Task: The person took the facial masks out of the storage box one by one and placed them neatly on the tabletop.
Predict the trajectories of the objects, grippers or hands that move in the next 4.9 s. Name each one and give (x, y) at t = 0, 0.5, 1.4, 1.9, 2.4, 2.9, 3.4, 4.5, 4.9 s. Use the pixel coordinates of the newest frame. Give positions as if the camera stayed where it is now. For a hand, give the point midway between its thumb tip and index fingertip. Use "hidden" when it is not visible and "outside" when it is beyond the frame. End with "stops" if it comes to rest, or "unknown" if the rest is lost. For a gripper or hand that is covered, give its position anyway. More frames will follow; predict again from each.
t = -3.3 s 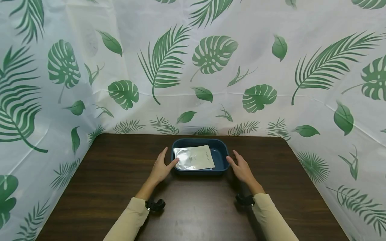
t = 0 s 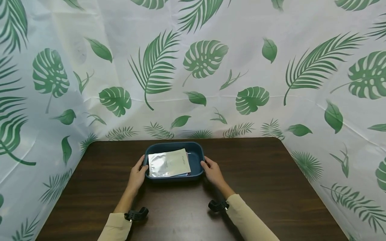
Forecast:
right hand: (209, 158) (202, 161) (202, 163) (202, 163) (207, 154) (200, 149) (189, 153) (186, 160) (183, 162)

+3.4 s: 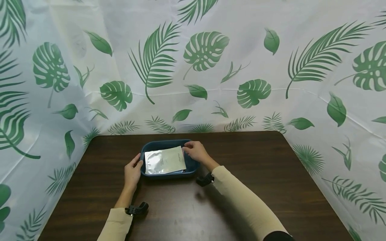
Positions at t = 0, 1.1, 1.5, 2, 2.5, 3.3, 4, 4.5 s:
pale green facial mask packet: (165, 161) (165, 161) (163, 160) (163, 160) (167, 156) (186, 146) (205, 138) (212, 139)
right hand: (190, 147) (187, 154) (184, 156) (184, 155) (188, 151) (208, 141) (227, 134) (234, 135)

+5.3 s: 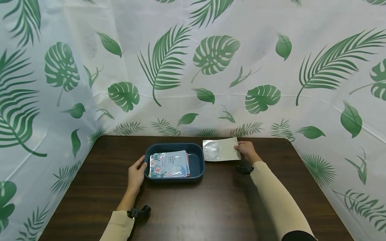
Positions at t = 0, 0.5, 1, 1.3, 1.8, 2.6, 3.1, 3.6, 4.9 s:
right hand: (241, 146) (240, 148) (242, 148) (238, 144) (227, 139) (204, 143) (193, 151) (190, 159) (187, 157)

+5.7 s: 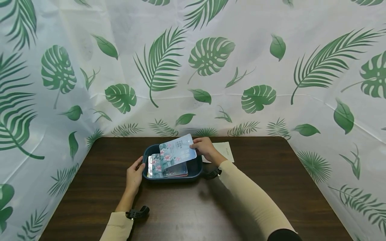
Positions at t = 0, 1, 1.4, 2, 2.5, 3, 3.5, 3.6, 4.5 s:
blue floral facial mask packet: (177, 151) (205, 138) (221, 137) (239, 145) (243, 150) (246, 152) stops
right hand: (196, 145) (224, 133) (241, 133) (258, 141) (262, 146) (268, 150) (268, 151) (268, 151) (256, 141)

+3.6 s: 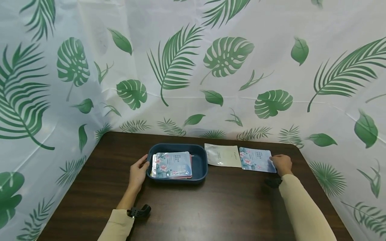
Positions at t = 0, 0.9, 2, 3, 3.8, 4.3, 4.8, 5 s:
right hand: (279, 159) (266, 147) (237, 139) (214, 141) (198, 153) (194, 161) stops

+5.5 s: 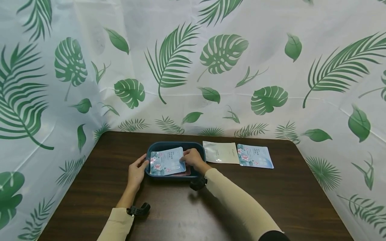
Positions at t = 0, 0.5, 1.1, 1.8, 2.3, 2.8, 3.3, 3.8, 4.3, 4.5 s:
blue floral facial mask packet: (167, 161) (166, 161) (173, 159) (178, 153) (184, 147) (196, 143) (209, 142) (221, 149) (231, 155) (232, 159)
right hand: (188, 158) (186, 158) (191, 154) (196, 149) (203, 144) (216, 141) (229, 140) (242, 146) (250, 154) (251, 157)

